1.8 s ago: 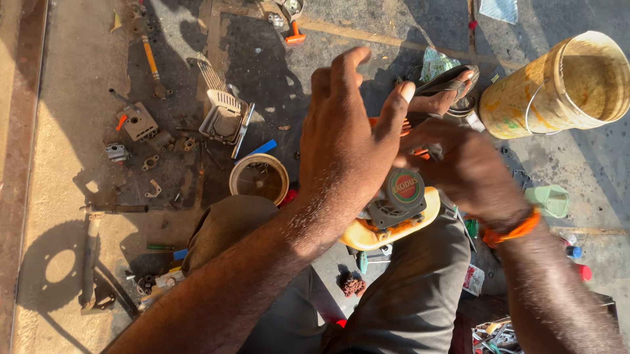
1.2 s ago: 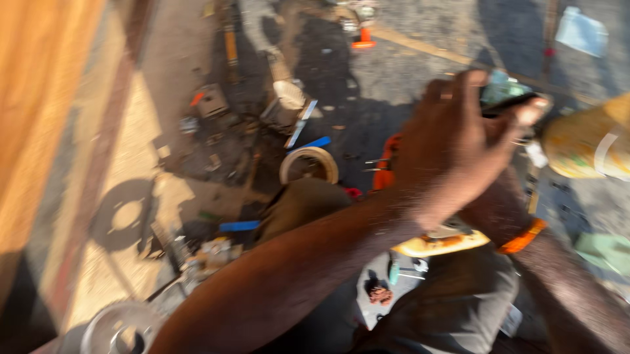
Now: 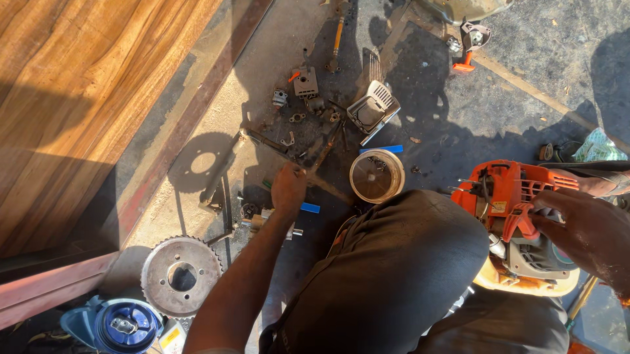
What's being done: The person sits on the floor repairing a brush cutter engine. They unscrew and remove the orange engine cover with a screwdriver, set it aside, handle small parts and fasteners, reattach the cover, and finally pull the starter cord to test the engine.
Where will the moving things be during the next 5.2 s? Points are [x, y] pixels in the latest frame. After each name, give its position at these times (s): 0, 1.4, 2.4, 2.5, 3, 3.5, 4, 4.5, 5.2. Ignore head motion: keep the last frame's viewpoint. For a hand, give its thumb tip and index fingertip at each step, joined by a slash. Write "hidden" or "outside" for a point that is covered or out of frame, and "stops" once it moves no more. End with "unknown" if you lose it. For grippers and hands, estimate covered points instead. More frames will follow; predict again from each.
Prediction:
orange brush cutter engine with yellow tank: [517, 226] [517, 226] [513, 228] [513, 226] [512, 226] [510, 232] [511, 233] [528, 234] [527, 229]
left hand: [307, 171]/[299, 168] [318, 148]/[306, 144] outside/[583, 82] outside outside/[596, 111] [584, 170]/[547, 161] [555, 179]/[533, 167] [498, 203]/[479, 196] [503, 234]/[476, 224]
right hand: [530, 219]/[536, 208] [530, 218]/[524, 201] [511, 209]/[512, 197] [507, 208]/[511, 196] [506, 205]/[511, 200] [505, 208]/[513, 203] [512, 208]/[514, 200] [524, 216]/[527, 208] [535, 234]/[540, 208]

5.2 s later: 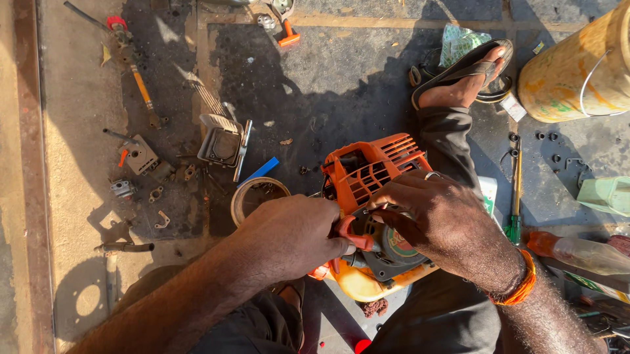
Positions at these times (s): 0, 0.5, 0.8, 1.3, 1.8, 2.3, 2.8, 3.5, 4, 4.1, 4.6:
orange brush cutter engine with yellow tank: [382, 216] [373, 219] [377, 219] [377, 219] [380, 223] [390, 227] stops
small metal screw: hidden hidden hidden hidden hidden hidden [432, 224] [456, 260] [433, 256] stops
small metal screw: hidden hidden hidden hidden hidden hidden hidden [436, 184] [427, 177] [430, 177] [417, 175]
left hand: [350, 250]/[330, 244] [350, 246]/[326, 240] [357, 241]/[339, 233] [364, 227]/[342, 210] [357, 197]/[318, 184] [356, 180]/[365, 162] [425, 223]/[436, 192] [450, 197]/[469, 172] [447, 185]/[462, 167] [446, 187]/[462, 168] [429, 185]/[451, 157]
right hand: [384, 226]/[376, 196] [362, 227]/[352, 207] [362, 218]/[362, 205] [360, 207]/[360, 199] [363, 202]/[360, 186] [365, 216]/[368, 193] [436, 246]/[448, 226] [469, 275]/[471, 255] [451, 273]/[448, 252] [448, 273]/[443, 252] [444, 264]/[446, 247]

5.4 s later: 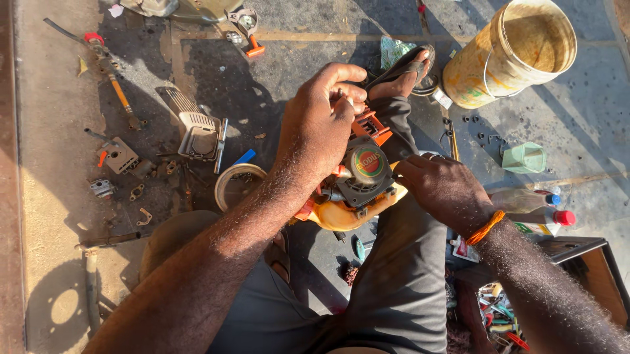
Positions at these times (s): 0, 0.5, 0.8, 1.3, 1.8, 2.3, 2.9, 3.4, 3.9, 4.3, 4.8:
left hand: [345, 99]/[359, 74] [341, 98]/[354, 73] [340, 98]/[354, 72] [340, 101]/[354, 77] [347, 109]/[359, 85] [351, 115]/[362, 93] [353, 117]/[362, 95] [348, 121]/[359, 99] [357, 127]/[367, 108] [356, 129]/[365, 119] [357, 127]/[370, 127]

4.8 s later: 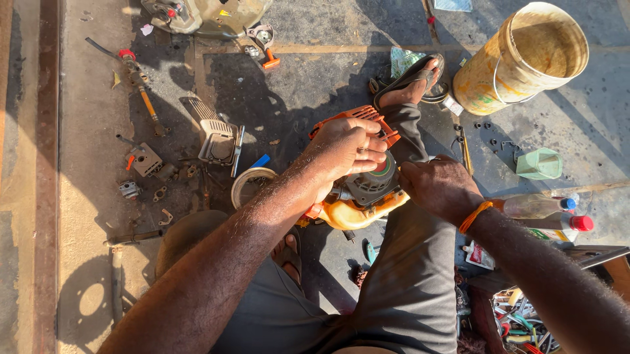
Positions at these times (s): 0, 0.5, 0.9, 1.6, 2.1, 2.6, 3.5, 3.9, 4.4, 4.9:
left hand: [366, 131]/[378, 131] [372, 140]/[380, 133] [369, 139]/[375, 130] [370, 135]/[378, 125] [361, 134]/[370, 126] [358, 135]/[366, 125] [362, 135]/[372, 124] [361, 129]/[371, 114] stops
right hand: [398, 180]/[411, 178] [399, 182]/[405, 175] [409, 187]/[403, 174] [400, 182]/[408, 174] [409, 191]/[400, 176] [407, 187]/[401, 175] [403, 187]/[403, 175] stops

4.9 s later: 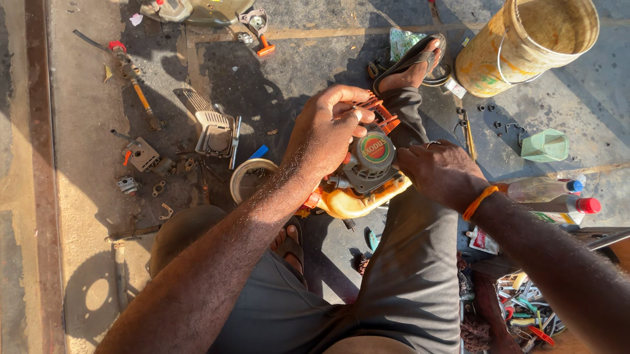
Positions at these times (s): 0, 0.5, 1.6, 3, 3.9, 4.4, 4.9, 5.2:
left hand: [357, 113]/[366, 98] [356, 113]/[364, 100] [354, 113]/[362, 99] [359, 111]/[368, 97] [361, 116]/[370, 101] [382, 139]/[387, 141] [379, 139]/[370, 137] [378, 118]/[363, 107]
right hand: [404, 171]/[402, 163] [400, 170]/[404, 162] [407, 175]/[402, 163] [399, 171]/[404, 163] [398, 169]/[412, 169] [385, 172]/[399, 149] [390, 176]/[393, 162] [377, 190]/[375, 177]

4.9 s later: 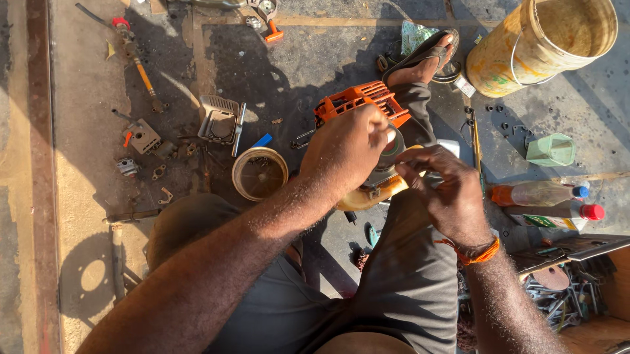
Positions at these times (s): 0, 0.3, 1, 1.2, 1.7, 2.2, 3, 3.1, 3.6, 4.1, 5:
teal T-handle wrench: [372, 235] [372, 235] [372, 235] [372, 235] [372, 235] [372, 235] [372, 235] [372, 235] [372, 235] [372, 235] [384, 225]
left hand: [390, 133]/[380, 130] [390, 111]/[375, 100] [393, 112]/[379, 100] [393, 113]/[379, 100] [374, 118]/[362, 108] [377, 189]/[357, 176] [373, 180]/[360, 172] [372, 176]/[364, 171] [381, 174]/[367, 168] [378, 171]/[369, 171] [376, 181]/[367, 177]
right hand: [399, 172]/[402, 158] [383, 186]/[382, 172] [371, 186]/[374, 175] [370, 185]/[374, 171] [372, 176]/[392, 180] [408, 183]/[402, 187] [413, 178]/[403, 182] [414, 176]/[404, 182] [499, 167]/[493, 175] [373, 266]/[400, 268] [361, 239]/[371, 229]

